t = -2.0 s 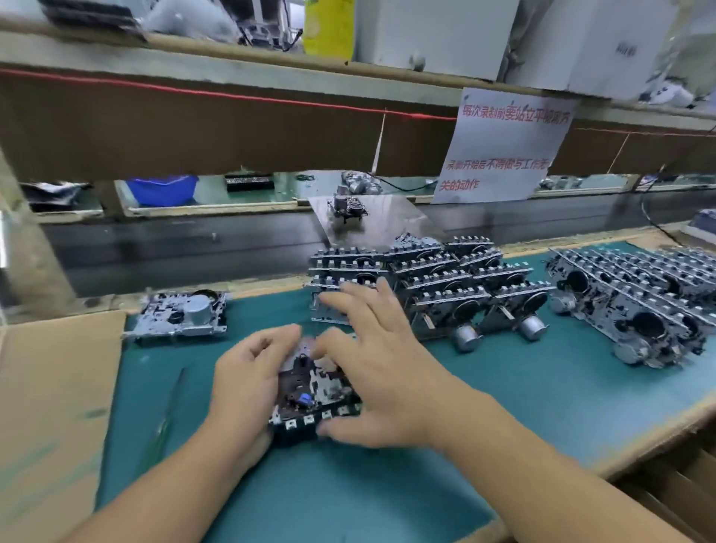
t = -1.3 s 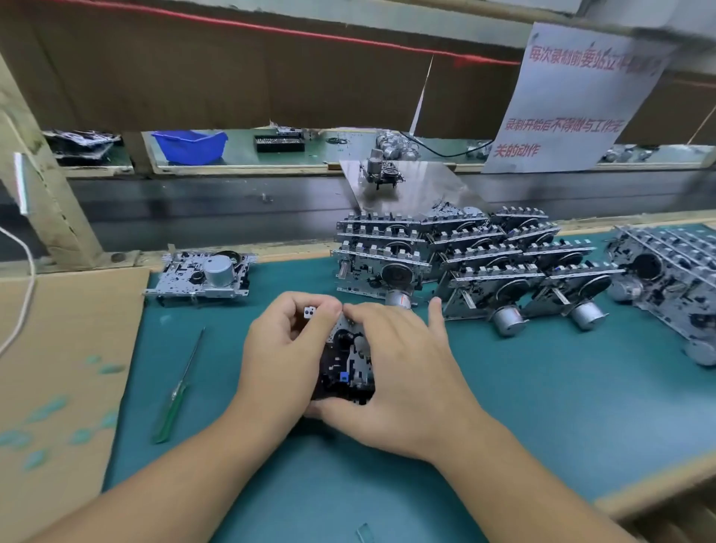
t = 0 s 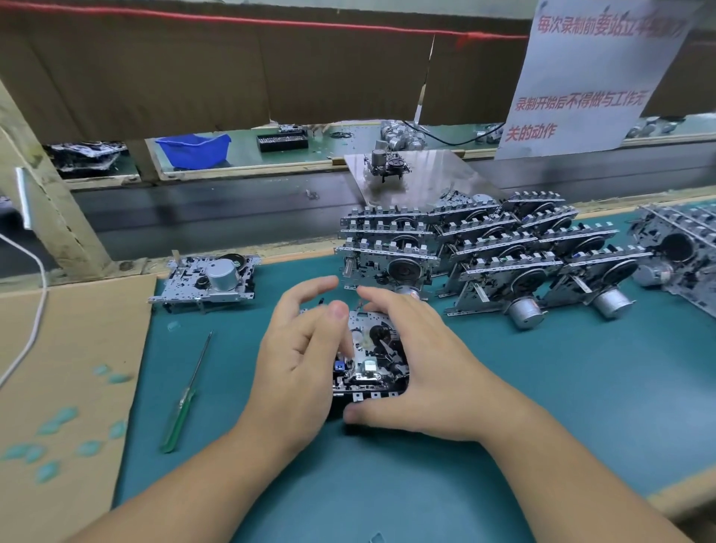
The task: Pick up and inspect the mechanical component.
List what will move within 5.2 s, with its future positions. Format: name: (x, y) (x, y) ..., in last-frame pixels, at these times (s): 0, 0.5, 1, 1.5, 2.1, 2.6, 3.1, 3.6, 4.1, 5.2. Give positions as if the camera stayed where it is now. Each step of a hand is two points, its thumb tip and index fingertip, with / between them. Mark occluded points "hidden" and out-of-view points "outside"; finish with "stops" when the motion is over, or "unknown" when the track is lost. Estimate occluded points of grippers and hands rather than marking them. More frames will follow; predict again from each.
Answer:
metal cassette mechanism: (364, 358) (351, 355) (349, 356) (355, 357) (354, 353) (346, 349) (345, 352) (349, 356) (349, 358) (349, 343)
left hand: (335, 305)/(355, 349) (305, 286)/(337, 297) (308, 289)/(333, 294) (300, 287)/(326, 293) (298, 289)/(322, 296) (292, 288)/(312, 295) (295, 283)/(316, 296) (329, 329)/(335, 296) (345, 317)/(339, 297) (330, 312)/(328, 290)
right hand: (345, 422)/(352, 290) (339, 415)/(362, 279) (345, 423)/(352, 282) (364, 424)/(362, 286) (364, 426)/(360, 288) (369, 421)/(356, 304) (372, 380)/(370, 330) (378, 365)/(385, 334) (377, 366)/(365, 322) (352, 358)/(364, 387)

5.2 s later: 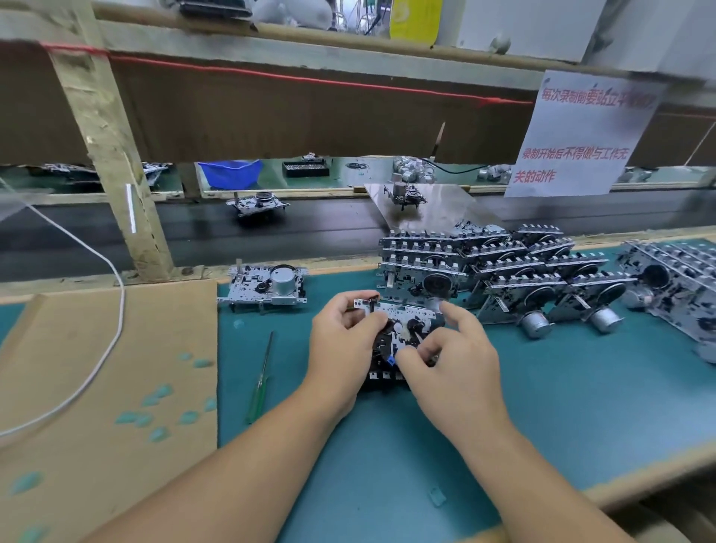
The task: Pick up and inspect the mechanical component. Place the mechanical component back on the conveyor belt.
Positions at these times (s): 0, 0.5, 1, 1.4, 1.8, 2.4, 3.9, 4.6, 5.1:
metal cassette mechanism: (399, 339) (392, 336) (402, 338) (410, 349) (406, 346) (454, 328) outside outside hidden
small green film scrap: (437, 496) (437, 496) (437, 496) (429, 503) (405, 482) hidden hidden hidden hidden
left hand: (380, 315)/(381, 296) (394, 322)/(392, 308) (353, 297)/(370, 298) (378, 310)/(385, 303) (382, 308)/(388, 301) (387, 281)/(391, 255) (563, 350)/(577, 363) (513, 313)/(507, 330) (375, 274)/(357, 303)
right hand: (403, 352)/(415, 374) (360, 317)/(367, 319) (340, 398)/(337, 366) (435, 541)/(429, 528) (397, 459)/(387, 450) (343, 344)/(332, 269) outside (710, 252)/(695, 243) (408, 191)/(412, 195)

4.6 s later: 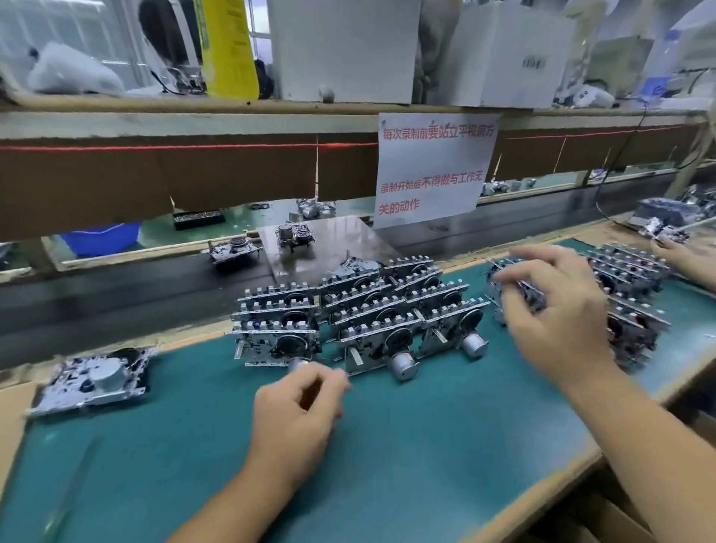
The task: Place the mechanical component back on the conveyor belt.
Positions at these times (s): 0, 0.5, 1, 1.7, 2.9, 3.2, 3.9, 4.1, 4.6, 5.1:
metal cassette mechanism: (294, 234) (288, 229) (293, 230) (254, 427) (226, 432) (241, 418) (239, 416) (239, 416) (235, 421) (241, 428)
left hand: (339, 379)/(344, 394) (214, 348)/(198, 385) (210, 345)/(198, 383) (167, 377)/(202, 378) (184, 387)/(194, 377) (191, 409)/(185, 387) (186, 401)/(208, 421) (183, 401)/(211, 423) (194, 388)/(205, 376) (176, 392)/(194, 380)
right hand: (514, 282)/(503, 274) (279, 238)/(286, 241) (271, 230)/(273, 226) (263, 365)/(230, 377) (160, 519)/(197, 369) (223, 464)/(220, 359) (201, 481)/(217, 360) (194, 490)/(214, 361) (199, 491)/(218, 352) (176, 440)/(219, 329)

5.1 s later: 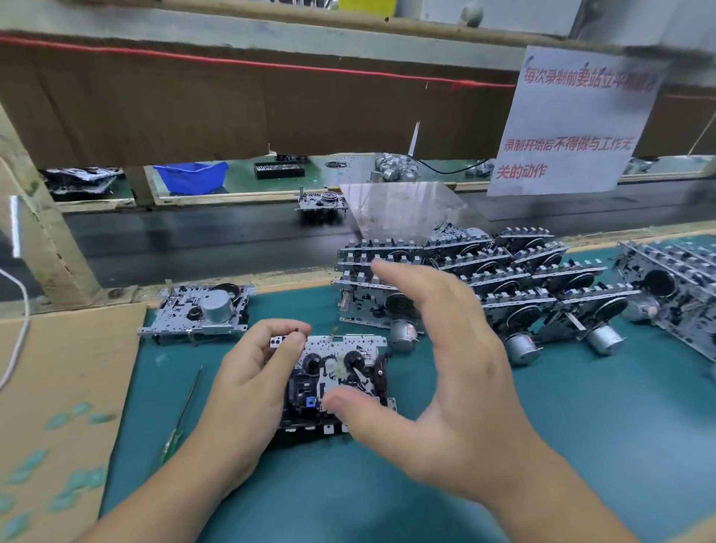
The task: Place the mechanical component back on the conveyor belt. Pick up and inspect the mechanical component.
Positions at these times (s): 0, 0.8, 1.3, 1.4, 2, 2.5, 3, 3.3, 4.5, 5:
metal cassette mechanism: (333, 383) (320, 382) (322, 385) (322, 383) (325, 383) (326, 383) (321, 391) (320, 394) (310, 398) (305, 416)
left hand: (298, 333)/(311, 324) (302, 334)/(312, 326) (294, 330)/(303, 322) (294, 330)/(303, 322) (295, 327)/(304, 322) (300, 325)/(304, 319) (307, 342)/(313, 334) (321, 347)/(315, 338) (287, 371)/(316, 348) (292, 359)/(323, 345)
right hand: (337, 385)/(376, 268) (310, 451)/(315, 318) (321, 449)/(329, 318) (324, 444)/(328, 323) (338, 442)/(330, 323) (354, 448)/(344, 317) (349, 422)/(349, 365) (358, 400)/(345, 371) (313, 407)/(345, 435) (274, 359)/(275, 366)

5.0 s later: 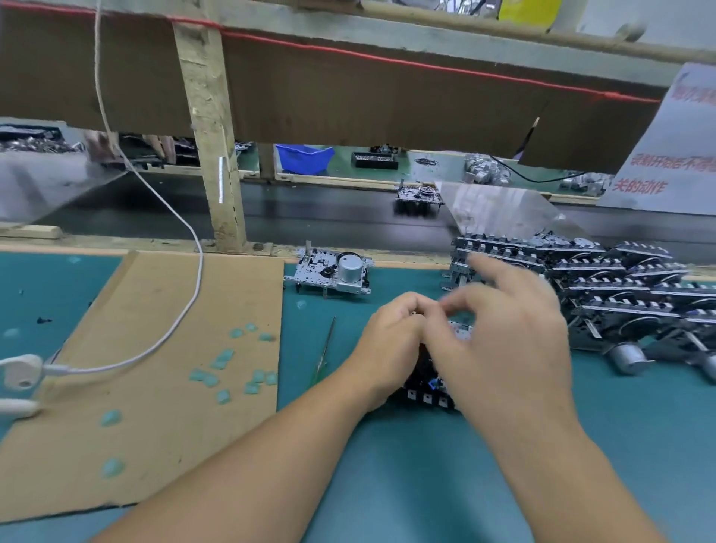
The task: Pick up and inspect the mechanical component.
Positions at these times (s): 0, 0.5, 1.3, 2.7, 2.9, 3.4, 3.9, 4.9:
metal cassette mechanism: (436, 367) (438, 349) (456, 347) (451, 354) (455, 352) (457, 355) (453, 350) (441, 350)
left hand: (430, 319)/(458, 312) (426, 302)/(432, 303) (432, 293)/(429, 295) (425, 297)/(443, 297) (431, 297)/(447, 300) (425, 298)/(446, 298) (417, 296)/(435, 296) (400, 300)/(419, 297)
right hand: (432, 311)/(430, 317) (416, 372)/(431, 268) (445, 410)/(472, 285) (440, 407)/(460, 289) (437, 405)/(462, 291) (446, 402)/(476, 282) (460, 399)/(474, 290) (471, 390)/(472, 336)

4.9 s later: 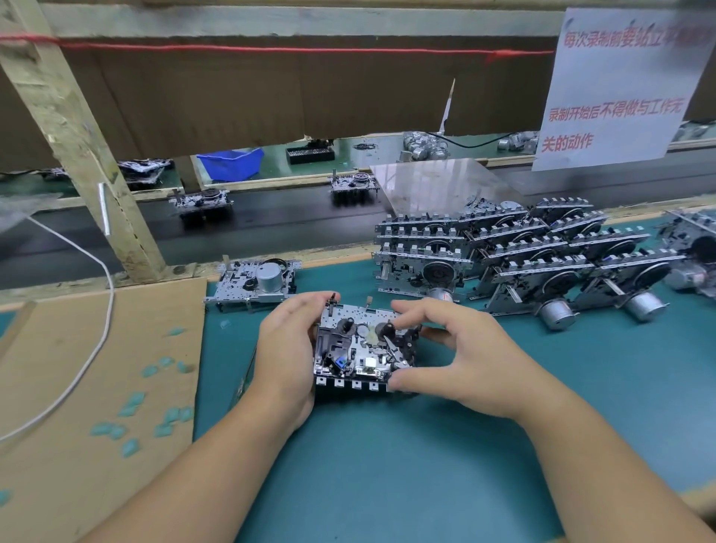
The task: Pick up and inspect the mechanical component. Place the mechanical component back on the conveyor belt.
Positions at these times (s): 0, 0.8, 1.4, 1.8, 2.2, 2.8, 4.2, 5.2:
left hand: (319, 302)/(337, 296) (316, 282)/(364, 319) (327, 284)/(345, 323) (344, 298)/(353, 304) (347, 298)/(355, 300) (320, 276)/(336, 295) (332, 290)/(351, 280) (315, 288)/(354, 299)
right hand: (388, 386)/(389, 328) (395, 388)/(396, 325) (397, 389)/(394, 323) (332, 422)/(355, 283) (325, 407)/(348, 302) (362, 401)/(381, 280) (358, 403)/(370, 294) (401, 399)/(382, 290)

